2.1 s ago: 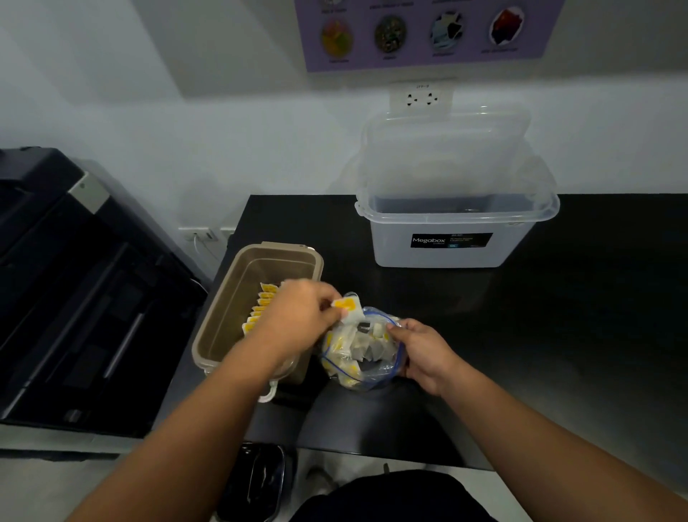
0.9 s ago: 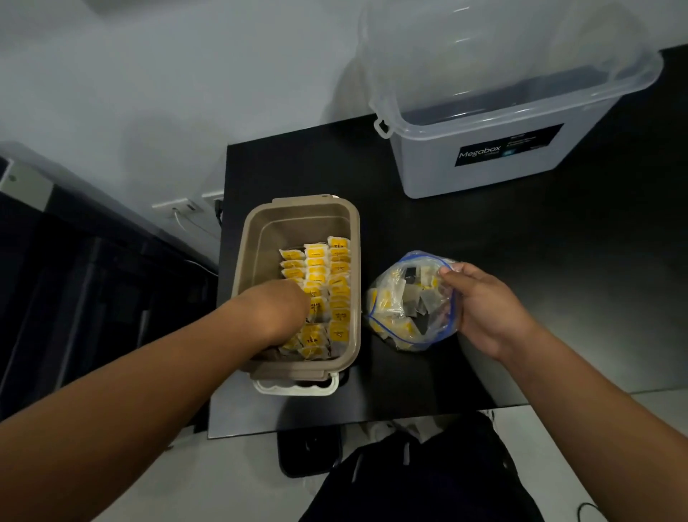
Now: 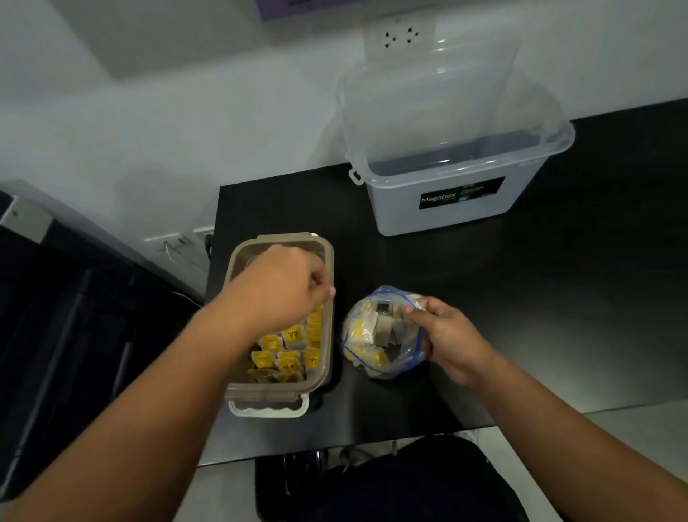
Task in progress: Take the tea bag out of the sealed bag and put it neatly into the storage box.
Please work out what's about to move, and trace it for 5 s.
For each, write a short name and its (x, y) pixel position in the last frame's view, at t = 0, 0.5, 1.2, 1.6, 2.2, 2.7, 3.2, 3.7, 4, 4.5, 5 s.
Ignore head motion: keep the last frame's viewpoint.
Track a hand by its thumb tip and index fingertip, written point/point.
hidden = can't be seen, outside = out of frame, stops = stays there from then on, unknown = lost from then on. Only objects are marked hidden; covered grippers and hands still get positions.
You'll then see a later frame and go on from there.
clear zip bag with blue seal: (384, 334) (409, 331) (416, 330) (410, 326) (386, 324) (384, 323) (383, 322) (381, 322) (383, 322) (409, 316) (408, 317)
tea bag with yellow tag: hidden hidden (413, 330) (409, 312) (268, 334) hidden hidden hidden hidden hidden hidden
left hand: (334, 288)/(330, 288) (405, 332)/(405, 321) (418, 336)/(416, 327) (413, 305)/(412, 302) (256, 312)/(259, 316) (260, 321)/(260, 326) (254, 348)/(269, 354) (268, 295)/(287, 289) (367, 277)/(378, 273) (397, 323)/(392, 312) (400, 329)/(383, 312)
right hand: (407, 307)/(397, 306) (419, 311)/(409, 313) (425, 306)/(419, 310) (417, 298)/(410, 303) (410, 290)/(401, 293) (407, 288)/(398, 292) (406, 287)/(398, 291) (406, 285)/(396, 290) (406, 285)/(399, 292) (413, 293)/(407, 300) (412, 292)/(404, 299)

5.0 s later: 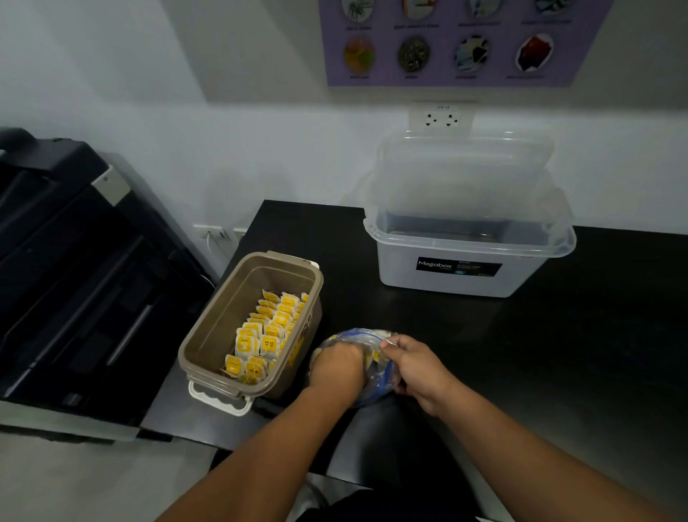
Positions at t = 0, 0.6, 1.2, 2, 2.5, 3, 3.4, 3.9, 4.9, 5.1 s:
clear zip bag with blue seal: (371, 364) (369, 365) (345, 368) (347, 364) (350, 362) (372, 368) (381, 373) (380, 372) (342, 360) (345, 364)
tea bag with yellow tag: hidden hidden (340, 317) (290, 334) (266, 343) stops
tea bag with yellow tag: hidden hidden hidden hidden hidden hidden hidden hidden (257, 341) (258, 364)
left hand: (365, 374)/(356, 353) (345, 366)/(343, 353) (336, 311)/(345, 298) (260, 342)/(275, 337) (256, 326)/(275, 325) (358, 344)/(371, 344) (375, 349)/(377, 349) (377, 350)/(382, 351) (255, 337)/(255, 338) (260, 359)/(261, 362)
right hand: (381, 342)/(373, 346) (380, 341)/(373, 347) (378, 337)/(368, 341) (378, 339)/(382, 338) (370, 369)/(367, 356) (393, 341)/(367, 342) (393, 345)/(380, 346) (391, 341)/(377, 341) (370, 334)/(356, 333) (372, 339)/(361, 337)

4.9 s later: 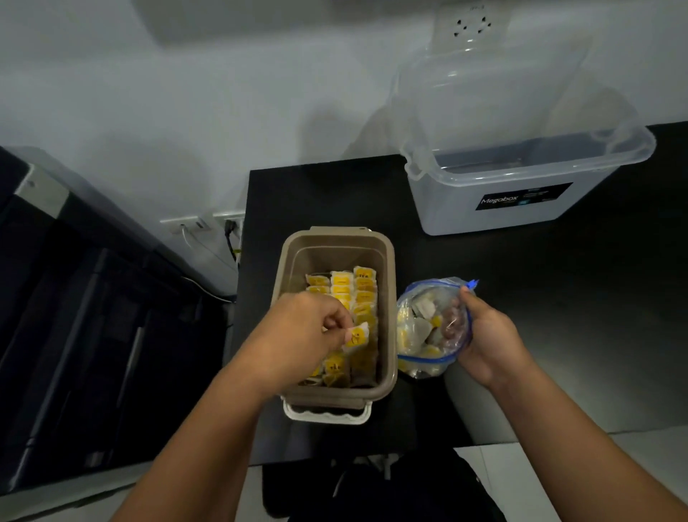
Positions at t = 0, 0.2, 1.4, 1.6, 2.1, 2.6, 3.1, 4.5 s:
clear zip bag with blue seal: (430, 327) (434, 330) (429, 338) (427, 343) (461, 344) (466, 340) (464, 337) (432, 327)
tea bag with yellow tag: (357, 336) (354, 360) hidden hidden hidden hidden hidden hidden
tea bag with yellow tag: hidden hidden hidden hidden hidden hidden (463, 314) (343, 342)
left hand: (352, 332)/(353, 333) (354, 354)/(357, 357) (353, 359)/(356, 346) (373, 310)/(377, 305) (445, 338)/(430, 323) (438, 341)/(427, 331) (464, 312)/(468, 295) (330, 339)/(340, 338)
right hand: (458, 292)/(435, 295) (461, 297)/(439, 297) (458, 302)/(436, 304) (456, 303)/(434, 306) (474, 307)/(454, 307) (482, 306)/(466, 306) (482, 298)/(464, 296) (466, 290)/(447, 288)

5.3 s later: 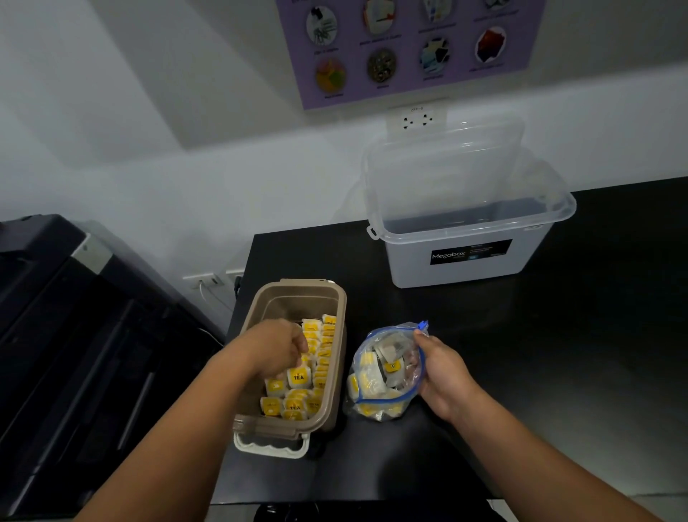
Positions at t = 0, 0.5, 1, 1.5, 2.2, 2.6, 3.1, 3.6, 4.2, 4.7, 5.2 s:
clear zip bag with blue seal: (384, 372) (394, 376) (416, 377) (416, 381) (416, 377) (392, 376) (389, 375) (386, 374) (384, 374) (383, 374) (402, 371)
tea bag with yellow tag: hidden hidden hidden hidden hidden (386, 325) (272, 360) hidden hidden hidden hidden
left hand: (295, 358)/(307, 354) (394, 348)/(405, 346) (402, 383)/(390, 366) (411, 364)/(413, 369) (407, 382)/(401, 374) (392, 321)/(387, 322) (270, 334)/(282, 342) (268, 343)/(273, 343) (275, 382)/(276, 372) (298, 328)/(298, 329) (392, 361)/(402, 360)
right hand: (414, 336)/(402, 336) (420, 336)/(405, 336) (421, 347)/(412, 348) (425, 346)/(413, 348) (426, 348)/(414, 350) (422, 340)/(408, 342) (418, 340)/(404, 340) (414, 339)/(403, 340) (411, 338)/(400, 339) (412, 339)/(401, 342) (397, 378)/(404, 389)

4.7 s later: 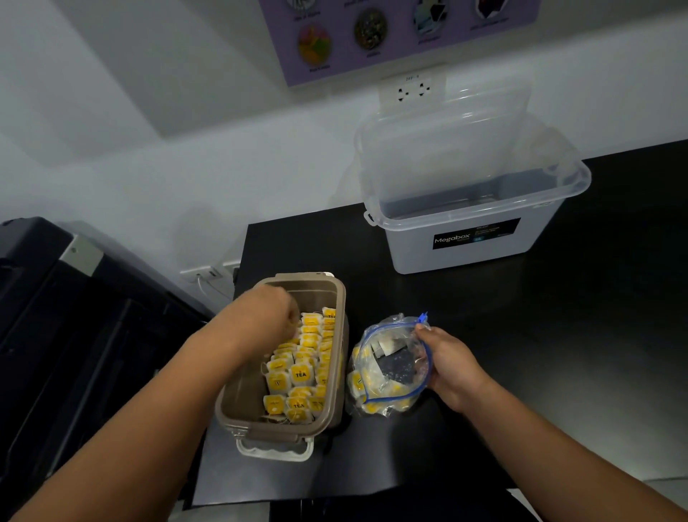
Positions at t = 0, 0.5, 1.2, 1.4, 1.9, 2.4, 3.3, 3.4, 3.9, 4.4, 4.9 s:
clear zip bag with blue seal: (388, 366) (408, 363) (423, 370) (424, 371) (418, 368) (386, 360) (384, 361) (384, 362) (381, 364) (381, 366) (393, 361)
tea bag with yellow tag: hidden hidden (421, 384) (423, 384) (414, 364) (317, 297) hidden hidden hidden hidden hidden
left hand: (296, 327)/(296, 327) (397, 355)/(407, 353) (424, 391)/(430, 379) (423, 387)/(423, 383) (420, 351)/(418, 348) (319, 287)/(318, 287) (288, 297)/(287, 302) (288, 300)/(287, 304) (277, 296)/(277, 297) (285, 300)/(287, 301) (367, 319)/(368, 308)
right hand: (416, 329)/(405, 332) (402, 371)/(411, 381) (440, 374)/(435, 360) (441, 374)/(434, 356) (434, 336)/(420, 337) (413, 331)/(404, 330) (421, 351)/(411, 344) (419, 354)/(411, 347) (416, 362)/(410, 357) (412, 366)/(408, 363) (414, 377)/(412, 364)

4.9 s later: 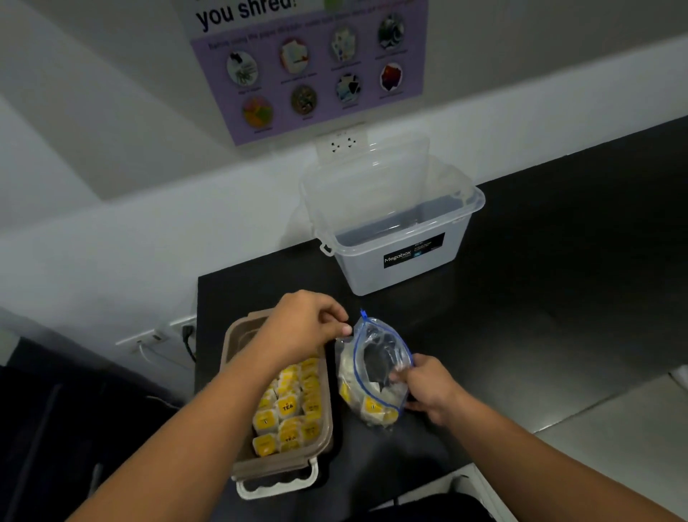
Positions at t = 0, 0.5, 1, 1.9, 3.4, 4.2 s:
clear zip bag with blue seal: (372, 371) (415, 372) (431, 368) (420, 367) (372, 361) (371, 364)
tea bag with yellow tag: hidden hidden hidden (420, 354) (272, 331) (265, 338)
left hand: (349, 332)/(348, 322) (407, 369)/(403, 367) (432, 368)/(431, 372) (415, 360)/(415, 355) (286, 335)/(278, 326) (280, 341)/(281, 339)
right hand: (393, 380)/(389, 370) (420, 356)/(413, 350) (431, 344)/(426, 341) (430, 349)/(432, 344) (398, 345)/(395, 348) (392, 350)/(388, 356)

